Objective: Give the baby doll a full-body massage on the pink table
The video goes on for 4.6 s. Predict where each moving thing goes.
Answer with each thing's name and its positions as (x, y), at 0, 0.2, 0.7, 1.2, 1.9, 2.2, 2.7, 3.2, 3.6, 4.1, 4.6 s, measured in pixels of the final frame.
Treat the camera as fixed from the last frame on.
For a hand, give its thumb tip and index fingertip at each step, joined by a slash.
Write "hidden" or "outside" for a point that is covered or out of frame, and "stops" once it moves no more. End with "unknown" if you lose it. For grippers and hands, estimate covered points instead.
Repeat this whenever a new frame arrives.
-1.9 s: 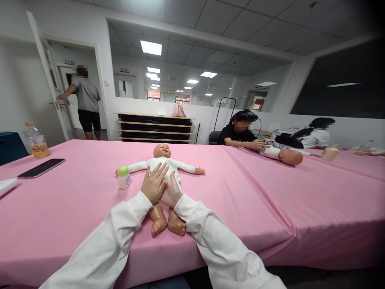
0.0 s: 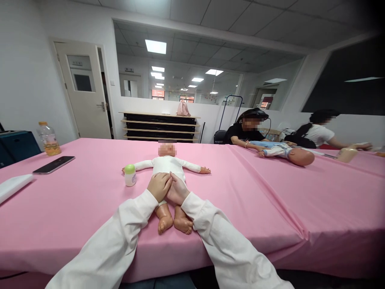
left hand: (170, 177)/(172, 175) (160, 170)/(161, 163) (168, 178)/(170, 171) (164, 176)/(161, 167) (164, 177)/(161, 168) (165, 177)/(161, 168) (164, 178)/(160, 168) (158, 166)/(160, 166) (179, 176)/(184, 177) (168, 169)/(170, 163) (159, 172)/(159, 172)
right hand: (169, 171)/(159, 173) (172, 168)/(164, 167) (169, 177)/(166, 170) (170, 176)/(171, 168) (171, 176)/(172, 168) unknown

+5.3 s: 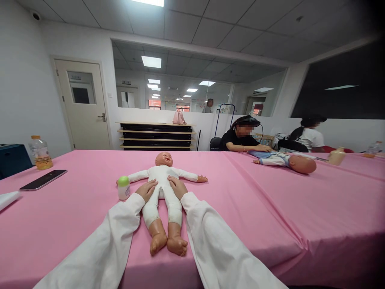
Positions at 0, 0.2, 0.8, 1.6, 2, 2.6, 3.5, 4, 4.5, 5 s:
left hand: (154, 187)/(158, 183) (154, 187)/(158, 183) (164, 189)/(170, 188) (156, 181)/(160, 178) (159, 189)/(163, 190) (171, 182)/(176, 183) (152, 186)/(159, 182) (165, 185)/(171, 188) (170, 180)/(178, 181) (158, 181)/(163, 178)
right hand: (168, 180)/(165, 178) (168, 181)/(165, 180) (164, 171)/(158, 177) (169, 173)/(165, 170) (168, 179)/(164, 180) unknown

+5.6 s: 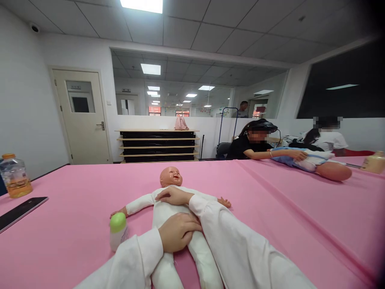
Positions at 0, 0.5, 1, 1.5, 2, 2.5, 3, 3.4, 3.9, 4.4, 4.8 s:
left hand: (190, 231)/(207, 232) (173, 210)/(178, 207) (165, 227)/(173, 223) (188, 226)/(198, 224) (172, 215)/(180, 213) (180, 230)/(188, 225) (171, 219)/(179, 212) (163, 216)/(169, 208) (163, 227)/(172, 228) (176, 215)/(185, 205) (174, 212)/(177, 196)
right hand: (162, 200)/(155, 201) (178, 194)/(171, 192) (185, 211)/(176, 211) (160, 204)/(152, 208) (171, 194)/(165, 194) (173, 214)/(166, 215) (171, 193)/(164, 191) (181, 203)/(175, 196) (181, 213)/(175, 211) (165, 202)/(159, 197) (175, 200)/(169, 194)

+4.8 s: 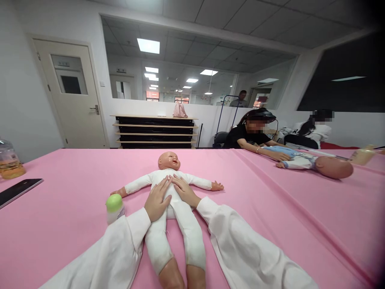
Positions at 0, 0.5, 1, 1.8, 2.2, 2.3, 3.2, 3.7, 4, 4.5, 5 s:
left hand: (170, 195)/(173, 181) (168, 206)/(174, 195) (186, 211)/(195, 211) (170, 205)/(178, 202) (174, 221)/(188, 217) (184, 217)/(197, 216) (166, 198)/(173, 191) (167, 210)/(175, 208) (181, 205)/(185, 206) (172, 192)/(180, 192) (168, 196)/(175, 193)
right hand: (172, 184)/(166, 179) (188, 217)/(179, 214) (154, 193)/(146, 193) (174, 188)/(167, 183) (169, 195)/(162, 199) (160, 193)/(156, 197) (178, 191)/(171, 185) (181, 199)/(176, 202) (162, 189)/(156, 191) (160, 175)/(155, 178) (170, 184)/(163, 181)

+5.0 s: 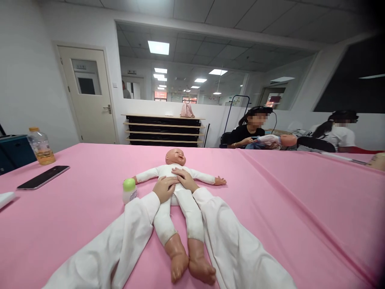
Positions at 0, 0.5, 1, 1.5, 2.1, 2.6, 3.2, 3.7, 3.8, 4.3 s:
left hand: (175, 184)/(181, 182) (168, 194)/(173, 188) (167, 195)/(173, 192) (188, 193)/(195, 195) (167, 187)/(171, 180) (170, 205)/(181, 207) (188, 186)/(193, 187) (167, 186)/(174, 182) (165, 190)/(173, 186) (184, 201)/(194, 200)
right hand: (176, 175)/(170, 172) (183, 184)/(179, 179) (182, 184)/(179, 180) (165, 176)/(160, 179) (182, 173)/(176, 169) (185, 185)/(179, 186) (166, 169)/(161, 170) (183, 176)/(178, 171) (186, 182)/(180, 175) (176, 181)/(172, 183)

